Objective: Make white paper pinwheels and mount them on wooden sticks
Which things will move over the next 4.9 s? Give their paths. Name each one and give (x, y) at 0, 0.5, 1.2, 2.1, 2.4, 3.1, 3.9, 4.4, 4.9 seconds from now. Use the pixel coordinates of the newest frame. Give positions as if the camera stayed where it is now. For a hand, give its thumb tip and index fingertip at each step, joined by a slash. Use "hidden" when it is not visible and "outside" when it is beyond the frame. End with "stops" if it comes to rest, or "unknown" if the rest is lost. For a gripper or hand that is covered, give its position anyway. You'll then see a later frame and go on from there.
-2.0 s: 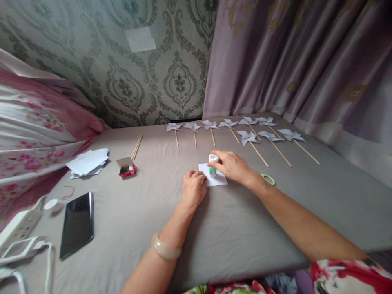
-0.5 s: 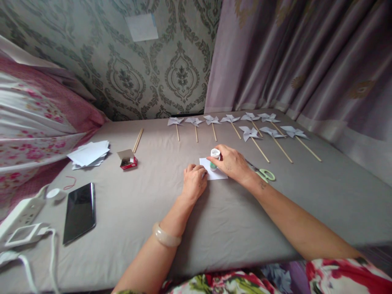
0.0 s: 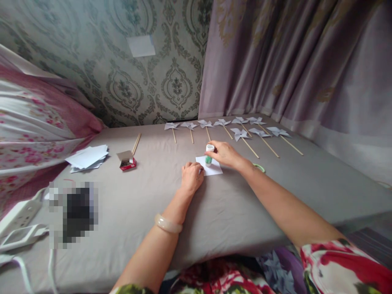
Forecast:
green and white glue stick: (209, 155) (209, 157) (210, 156) (217, 154) (228, 144) (113, 175) (143, 154) stops
left hand: (202, 171)/(205, 171) (201, 171)/(204, 170) (201, 171)/(204, 170) (201, 172)/(204, 172) (207, 159)/(205, 157) (131, 169)/(121, 172) (152, 154)/(147, 158) (157, 163)/(151, 165) (201, 169)/(207, 170)
right hand: (206, 153)/(206, 147) (206, 154)/(204, 146) (208, 155)/(206, 147) (219, 155)/(216, 151) (233, 145)/(231, 147) (205, 183)/(200, 194) (203, 184)/(200, 195) (219, 175)/(216, 175) (215, 173)/(212, 175)

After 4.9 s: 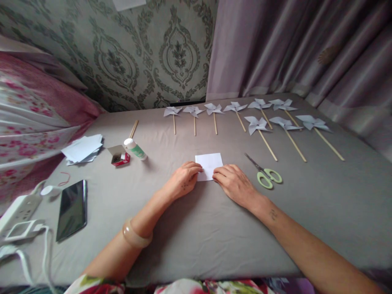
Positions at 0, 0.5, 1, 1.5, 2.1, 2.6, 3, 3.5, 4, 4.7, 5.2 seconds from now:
left hand: (199, 174)/(206, 174) (207, 175)/(209, 176) (210, 169)/(210, 173) (211, 169)/(210, 173) (210, 169)/(210, 173) (210, 169)/(210, 173) (210, 169)/(210, 173) (208, 169)/(209, 172) (205, 166)/(207, 168) (215, 178)/(218, 175) (209, 175)/(215, 174)
right hand: (216, 180)/(213, 181) (223, 175)/(220, 178) (216, 171)/(215, 169) (217, 171)/(214, 170) (221, 170)/(213, 168) (220, 171)/(211, 168) (219, 171)/(211, 168) (220, 170)/(211, 168) (217, 164)/(211, 167) (221, 169)/(211, 168) (232, 168)/(225, 164)

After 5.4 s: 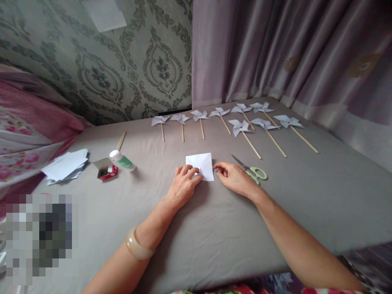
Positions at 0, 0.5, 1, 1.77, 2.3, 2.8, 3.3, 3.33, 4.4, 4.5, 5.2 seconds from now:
right hand: (220, 173)/(213, 169) (215, 178)/(208, 172) (208, 186)/(205, 182) (208, 186)/(205, 188) (211, 185)/(205, 183) (208, 183)/(205, 186) (208, 178)/(206, 181) (207, 178)/(206, 181) (203, 171)/(201, 172) stops

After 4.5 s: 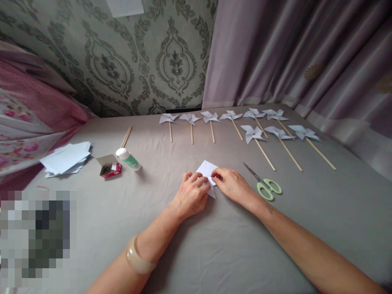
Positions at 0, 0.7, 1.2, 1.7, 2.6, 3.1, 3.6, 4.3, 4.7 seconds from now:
white paper square for a pinwheel: (207, 177) (207, 176) (207, 177) (207, 177) (205, 179) (206, 179) (208, 178) (212, 177) (215, 179)
left hand: (205, 191)/(211, 190) (205, 191)/(211, 190) (205, 191)/(211, 190) (205, 190)/(210, 192) (195, 180)/(202, 181) (198, 181)/(205, 183) (196, 180)/(202, 182) (203, 184)/(204, 174) (200, 177)/(206, 170)
right hand: (214, 178)/(210, 178) (213, 178)/(209, 178) (214, 178)/(208, 179) (213, 180)/(211, 185) (215, 180)/(211, 184) (216, 180)/(210, 184) (215, 179)/(208, 180) (227, 181)/(223, 179) (222, 194)/(219, 196)

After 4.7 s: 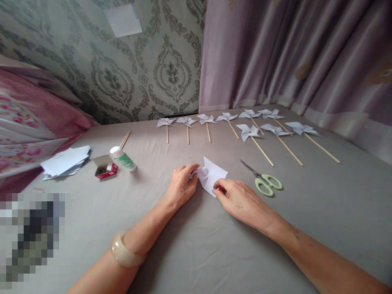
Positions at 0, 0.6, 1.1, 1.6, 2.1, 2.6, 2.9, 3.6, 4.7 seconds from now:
green and white glue stick: (124, 159) (124, 159) (124, 159) (124, 159) (124, 159) (124, 159) (124, 159) (191, 140) (208, 173)
white paper square for a pinwheel: (209, 176) (209, 179) (209, 179) (209, 180) (207, 178) (209, 182) (207, 190) (208, 180) (208, 182)
left hand: (195, 175)/(201, 168) (203, 180)/(205, 178) (202, 181)/(205, 182) (200, 182)/(205, 182) (199, 180)/(204, 180) (199, 182)/(204, 180) (200, 181)/(205, 174) (197, 182)/(203, 181) (198, 182)/(203, 181)
right hand: (216, 191)/(214, 193) (218, 180)/(210, 179) (218, 183)/(210, 182) (220, 179)/(210, 178) (207, 199)/(206, 196) (196, 167)/(203, 174) (138, 168)/(135, 155) (189, 153)/(187, 146) (212, 175)/(207, 174)

